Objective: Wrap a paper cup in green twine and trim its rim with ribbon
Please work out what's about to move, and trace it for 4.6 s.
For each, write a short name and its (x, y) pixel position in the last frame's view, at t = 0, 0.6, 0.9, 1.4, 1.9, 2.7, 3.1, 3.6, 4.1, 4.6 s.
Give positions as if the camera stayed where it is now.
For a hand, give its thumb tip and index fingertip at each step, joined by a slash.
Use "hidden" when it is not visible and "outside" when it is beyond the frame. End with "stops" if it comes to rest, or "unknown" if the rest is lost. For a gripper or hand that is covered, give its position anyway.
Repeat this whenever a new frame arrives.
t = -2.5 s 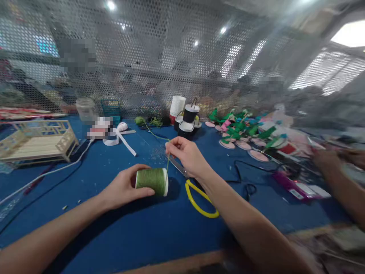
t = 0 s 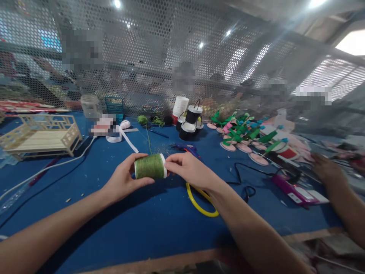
paper cup wrapped in green twine: (151, 167) (151, 168) (153, 170) (151, 172) (156, 184) (153, 178) (152, 180) (152, 180) (150, 171) (149, 170)
blue hot glue gun: (189, 150) (189, 150) (189, 150) (189, 150) (189, 150) (186, 150) (168, 125) (144, 127) (194, 146) (203, 144)
strand of green twine: (149, 141) (149, 141) (153, 145) (156, 146) (151, 153) (147, 142) stops
left hand: (154, 180)/(148, 157) (153, 181)/(149, 157) (151, 181)/(153, 161) (155, 184)/(152, 162) (156, 196)/(154, 168) (153, 190)/(157, 167) (154, 192)/(157, 167) (153, 192)/(156, 168) (150, 181)/(154, 161) (150, 179)/(152, 160)
right hand: (165, 164)/(163, 173) (165, 164)/(163, 171) (163, 158)/(167, 165) (168, 155)/(165, 161) (163, 147)/(146, 160) (191, 156)/(192, 156) (174, 138)/(173, 134) (145, 143)/(148, 131) (187, 158)/(187, 161) (193, 153)/(195, 161)

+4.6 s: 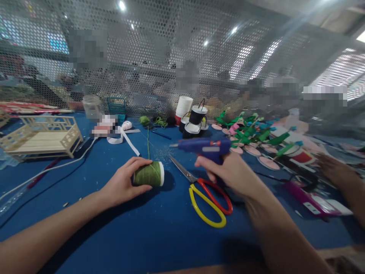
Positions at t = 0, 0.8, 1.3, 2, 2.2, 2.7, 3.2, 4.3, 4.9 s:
blue hot glue gun: (208, 148) (194, 174) (195, 175) (198, 173) (196, 175) (199, 172) (200, 169) (202, 169) (199, 173)
right hand: (197, 158)/(199, 167) (186, 182)/(193, 187) (189, 184)/(202, 194) (190, 182)/(201, 189) (190, 183)/(202, 193) (191, 182)/(203, 190) (191, 177)/(205, 187) (192, 177)/(204, 187) (191, 183)/(206, 191)

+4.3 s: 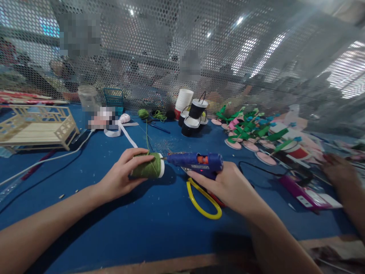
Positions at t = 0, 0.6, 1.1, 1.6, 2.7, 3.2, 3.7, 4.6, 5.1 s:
blue hot glue gun: (200, 162) (197, 166) (195, 168) (195, 168) (196, 160) (197, 163) (194, 167) (197, 134) (180, 144)
left hand: (145, 173)/(154, 158) (146, 172)/(150, 154) (147, 171)/(148, 151) (148, 171)/(147, 151) (147, 176)/(158, 163) (146, 174)/(152, 155) (148, 171)/(147, 150) (146, 171)/(147, 151) (145, 173)/(151, 155)
right hand: (189, 170)/(201, 180) (188, 176)/(203, 184) (187, 177)/(202, 185) (188, 176)/(200, 184) (187, 168)/(195, 175) (187, 171)/(196, 178) (187, 175)/(200, 184) (191, 138)/(196, 150) (179, 141)/(182, 148)

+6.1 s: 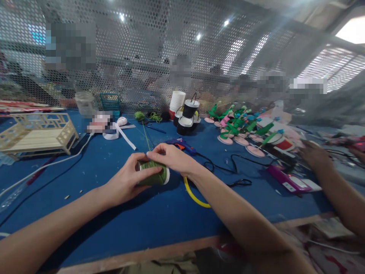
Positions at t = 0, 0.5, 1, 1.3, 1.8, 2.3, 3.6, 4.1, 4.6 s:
paper cup wrapped in green twine: (154, 174) (153, 172) (151, 170) (152, 173) (152, 173) (152, 170) (147, 162) stops
strand of green twine: (148, 143) (154, 141) (165, 140) (162, 138) (158, 141) (157, 142) (144, 139) stops
left hand: (148, 180)/(160, 169) (150, 181)/(154, 157) (154, 182)/(151, 160) (153, 184)/(153, 161) (152, 185)/(154, 161) (151, 183)/(154, 159) (150, 175)/(146, 152) stops
right hand: (146, 154)/(152, 157) (154, 148)/(157, 149) (164, 136)/(168, 139) (161, 139)/(165, 143) (157, 144)/(162, 147) (156, 147)/(161, 149) (161, 159)/(161, 166) (162, 160)/(162, 167) (160, 156)/(160, 165)

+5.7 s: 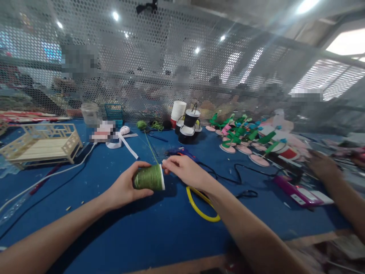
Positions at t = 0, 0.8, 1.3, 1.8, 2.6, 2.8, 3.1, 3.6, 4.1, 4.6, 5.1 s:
paper cup wrapped in green twine: (149, 178) (153, 186) (154, 186) (151, 182) (148, 177) (149, 177) (148, 175) (148, 174) (148, 173) stops
blue hot glue gun: (182, 152) (182, 152) (181, 153) (192, 143) (188, 166) (187, 166) (187, 168) (189, 169) (191, 168) (191, 162) (192, 164)
left hand: (154, 191)/(151, 168) (152, 200)/(161, 172) (150, 197)/(160, 170) (150, 192)/(155, 172) (150, 187)/(153, 168) (149, 187)/(153, 168) (150, 185)/(153, 166) (151, 185)/(152, 165) (148, 180)/(155, 166) stops
right hand: (162, 160)/(164, 172) (161, 172)/(162, 179) (183, 154)/(184, 152) (186, 153)/(187, 153) (184, 176)/(195, 184) (183, 177)/(194, 184) (184, 178)/(198, 184) (185, 179)/(200, 185) (186, 177)/(201, 185) (185, 173)/(200, 180) (186, 173)/(198, 181)

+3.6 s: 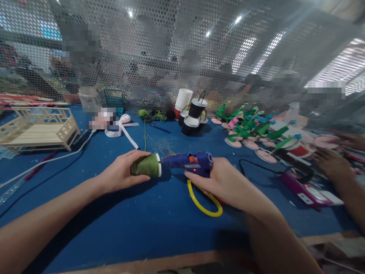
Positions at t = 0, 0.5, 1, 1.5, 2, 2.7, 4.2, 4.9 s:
blue hot glue gun: (192, 162) (194, 161) (195, 155) (195, 156) (192, 161) (194, 156) (189, 163) (194, 157)
left hand: (149, 176)/(151, 156) (146, 171)/(154, 157) (146, 171)/(157, 161) (145, 169)/(155, 159) (145, 168)/(151, 153) (147, 171)/(154, 157) (147, 169)/(148, 149) (147, 172)/(156, 158)

